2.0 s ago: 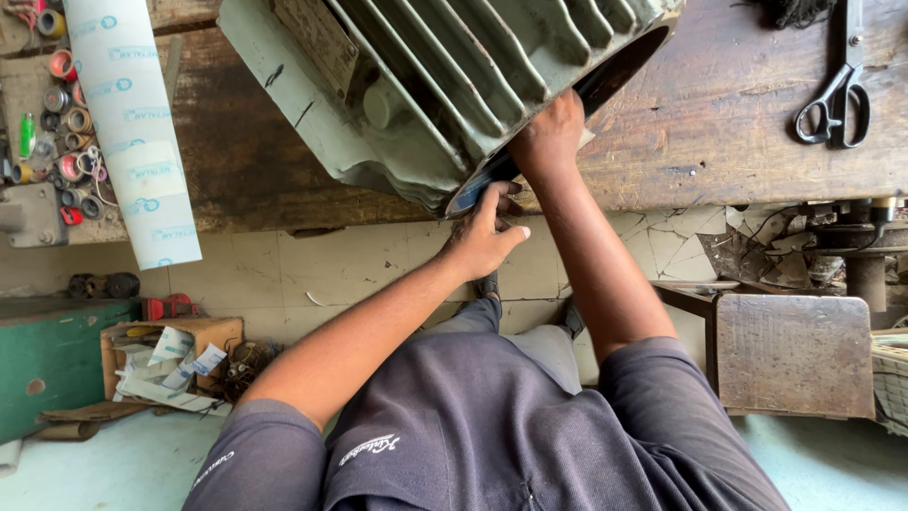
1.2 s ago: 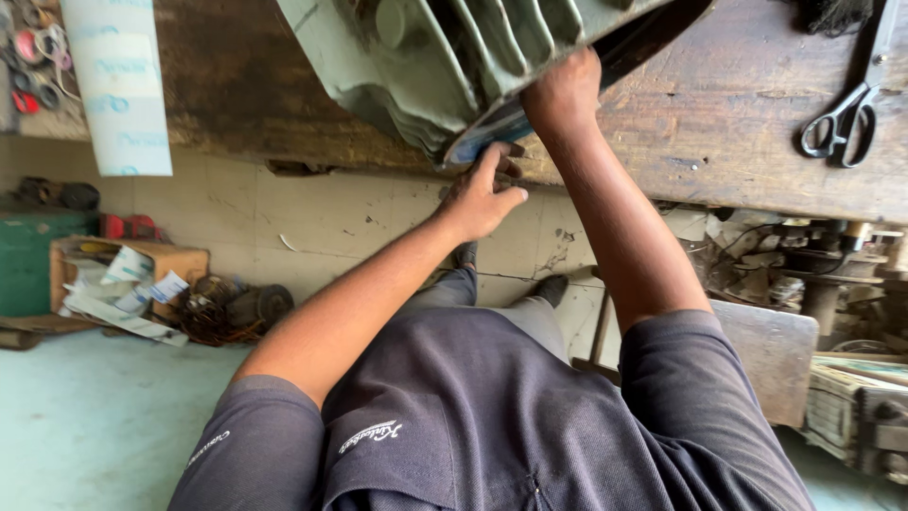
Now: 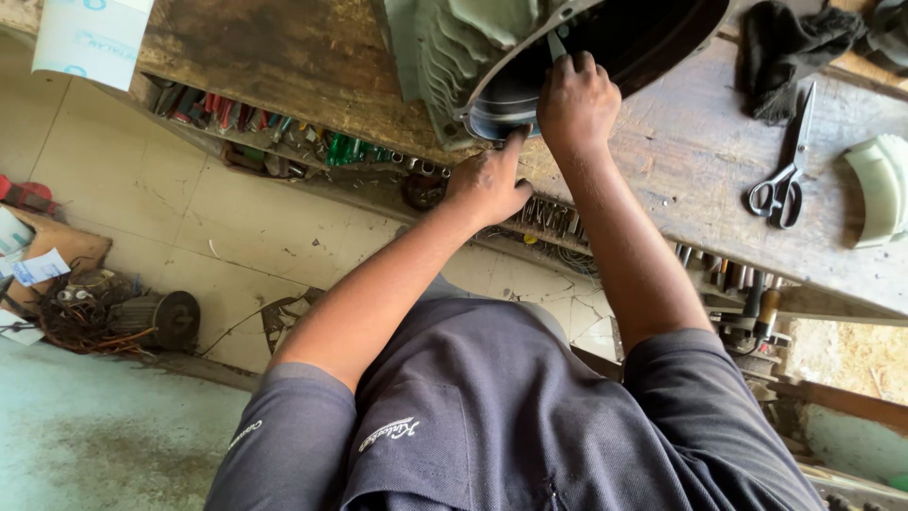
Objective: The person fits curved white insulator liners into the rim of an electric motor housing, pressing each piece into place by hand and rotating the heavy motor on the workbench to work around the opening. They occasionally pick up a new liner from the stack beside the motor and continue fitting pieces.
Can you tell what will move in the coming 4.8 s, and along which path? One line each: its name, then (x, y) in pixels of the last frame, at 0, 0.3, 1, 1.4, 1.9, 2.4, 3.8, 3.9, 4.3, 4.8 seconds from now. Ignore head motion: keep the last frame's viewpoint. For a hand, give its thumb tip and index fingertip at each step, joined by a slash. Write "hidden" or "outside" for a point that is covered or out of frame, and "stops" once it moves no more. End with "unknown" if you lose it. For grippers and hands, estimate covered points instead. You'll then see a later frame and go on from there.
curved white insulator liner: (556, 45) (556, 50) (557, 60) (553, 49) (557, 64) hidden hidden hidden (621, 101) hidden
left hand: (526, 189)/(521, 124) (522, 185)/(518, 139) (531, 205)/(520, 137) (529, 201)/(516, 135) (531, 205)/(517, 138) (527, 204)/(518, 138) (505, 204)/(514, 137) (507, 207)/(508, 136) (498, 205)/(500, 124) (381, 175)/(375, 188)
right hand: (553, 72)/(565, 65) (552, 64)/(556, 43) (551, 79)/(561, 65) (554, 75)/(561, 63) (564, 64)/(571, 63) (556, 51)/(570, 55) unknown

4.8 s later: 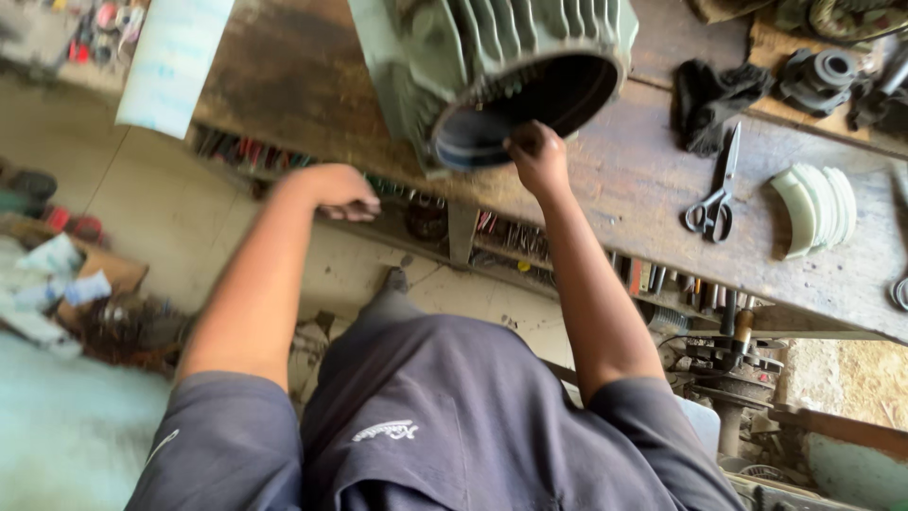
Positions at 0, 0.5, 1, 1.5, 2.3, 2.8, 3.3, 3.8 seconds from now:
green finned motor housing: (490, 64) (517, 25) (495, 23) (484, 6) (556, 27) (523, 47) stops
left hand: (377, 202)/(372, 213) outside/(443, 8) (507, 77)/(521, 98) (467, 80)/(479, 102) (408, 71)/(421, 70) (384, 70)/(397, 69) (390, 101)/(403, 119) (462, 109)/(466, 110)
right hand: (504, 136)/(514, 132) (587, 171)/(580, 169) (467, 213)/(529, 230) (485, 159)/(533, 174) (677, 148)/(663, 152) (628, 154)/(619, 163) (690, 188)/(691, 178) (359, 148)/(371, 125)

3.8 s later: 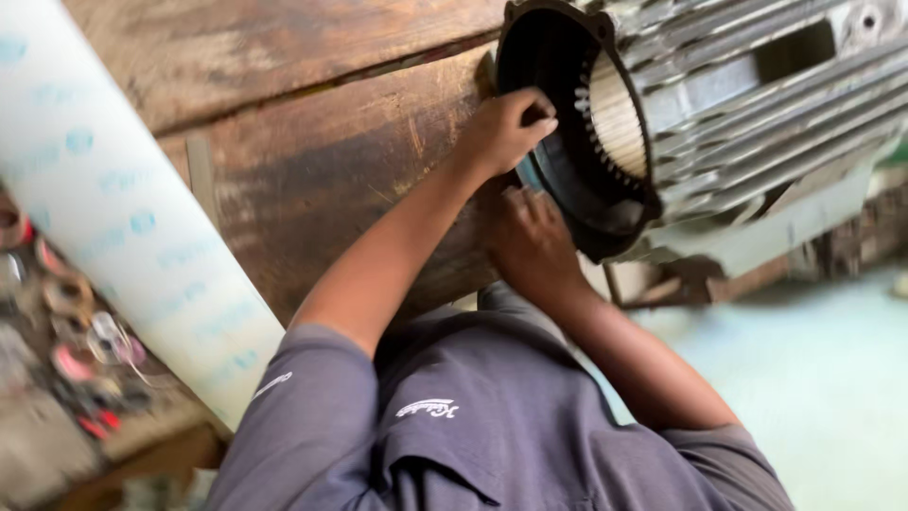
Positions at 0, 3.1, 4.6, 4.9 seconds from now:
right hand: (497, 249)/(495, 220) (492, 261)/(506, 217) (582, 98)/(573, 85) (574, 105)/(567, 94)

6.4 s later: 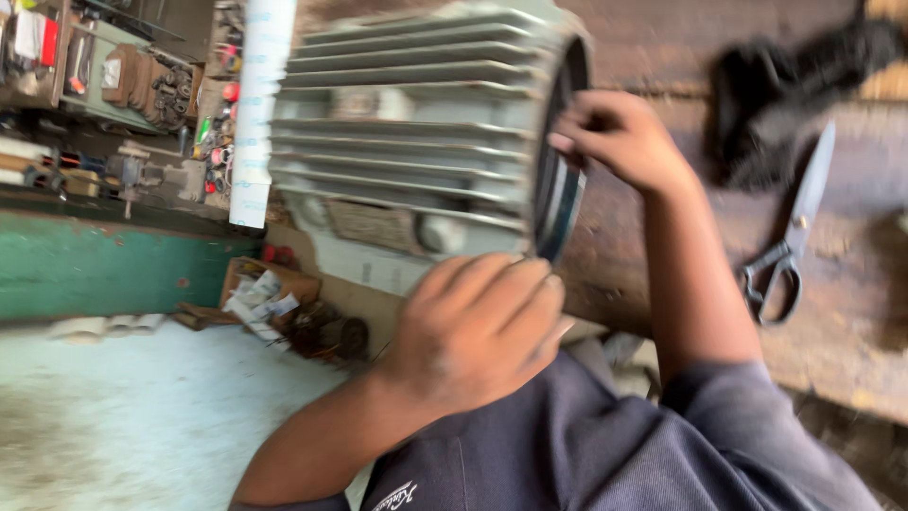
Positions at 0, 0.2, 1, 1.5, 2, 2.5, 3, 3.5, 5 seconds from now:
left hand: (547, 323)/(546, 286) (340, 289)/(321, 265) (469, 164)/(480, 169) (516, 190)/(518, 193) (516, 183)/(523, 188) (506, 173)/(518, 178) (441, 147)/(448, 151) (357, 355)/(353, 348) (611, 355)/(615, 338)
right hand: (560, 141)/(563, 133) (544, 243)/(553, 238) (376, 210)/(390, 177) (421, 206)/(452, 192) (423, 199)/(452, 185) (424, 196)/(449, 178) (326, 222)/(319, 192) (440, 345)/(433, 349) (888, 283)/outside

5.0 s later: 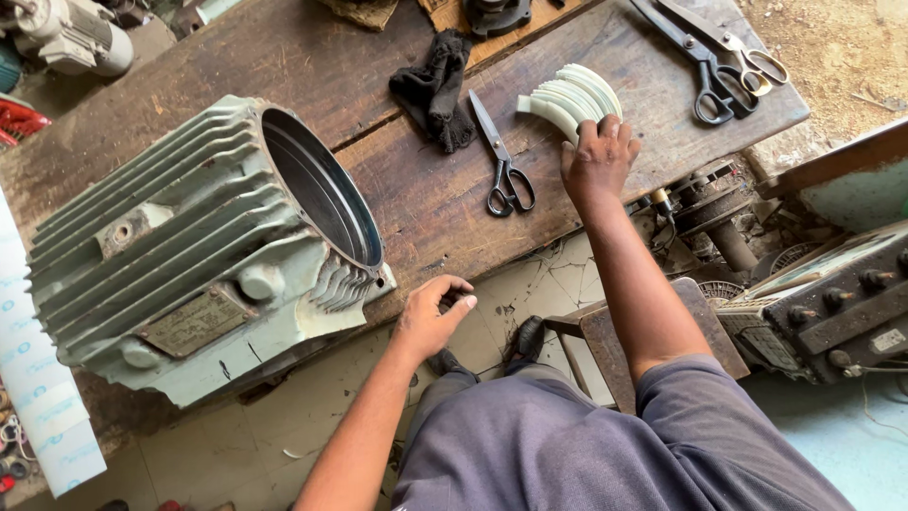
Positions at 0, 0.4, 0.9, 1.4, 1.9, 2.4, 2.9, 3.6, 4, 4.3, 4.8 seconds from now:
curved white insulator liner: (550, 114) (535, 110) (480, 167) (480, 277) (416, 347) hidden hidden (425, 334) (438, 317) (440, 309) (444, 309)
left hand: (471, 300)/(467, 289) (484, 298)/(480, 287) (473, 260)/(482, 253) (459, 275)/(462, 275) (411, 333)/(417, 328) (343, 383)/(337, 369) (348, 388)/(343, 383) (406, 337)/(403, 332) (424, 325)/(421, 320) stops
right hand: (569, 149)/(583, 137) (541, 133)/(538, 94) (491, 175)/(491, 161) (481, 293)/(474, 273) (417, 375)/(400, 353) (357, 412)/(332, 382) (362, 423)/(338, 394) (428, 361)/(403, 336) (445, 339)/(419, 315) (452, 332)/(423, 307) (455, 331)/(427, 304)

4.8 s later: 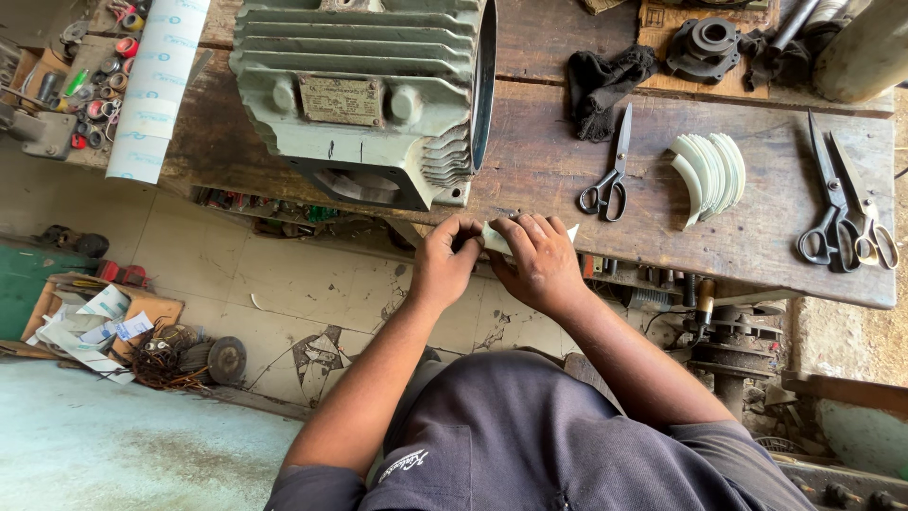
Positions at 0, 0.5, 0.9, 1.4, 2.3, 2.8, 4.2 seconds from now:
curved white insulator liner: (501, 240) (501, 249) (487, 255) (428, 248) (354, 225) (356, 223) (453, 270)
left hand: (476, 239)/(480, 233) (478, 242)/(478, 236) (466, 243)/(465, 236) (412, 235)/(412, 229) (351, 217)/(349, 209) (356, 218)/(356, 216) (439, 257)/(440, 249)
right hand: (497, 261)/(498, 222) (494, 267)/(497, 227) (480, 273)/(481, 234) (423, 268)/(419, 228) (339, 241)/(335, 206) (343, 238)/(337, 204) (442, 290)/(444, 253)

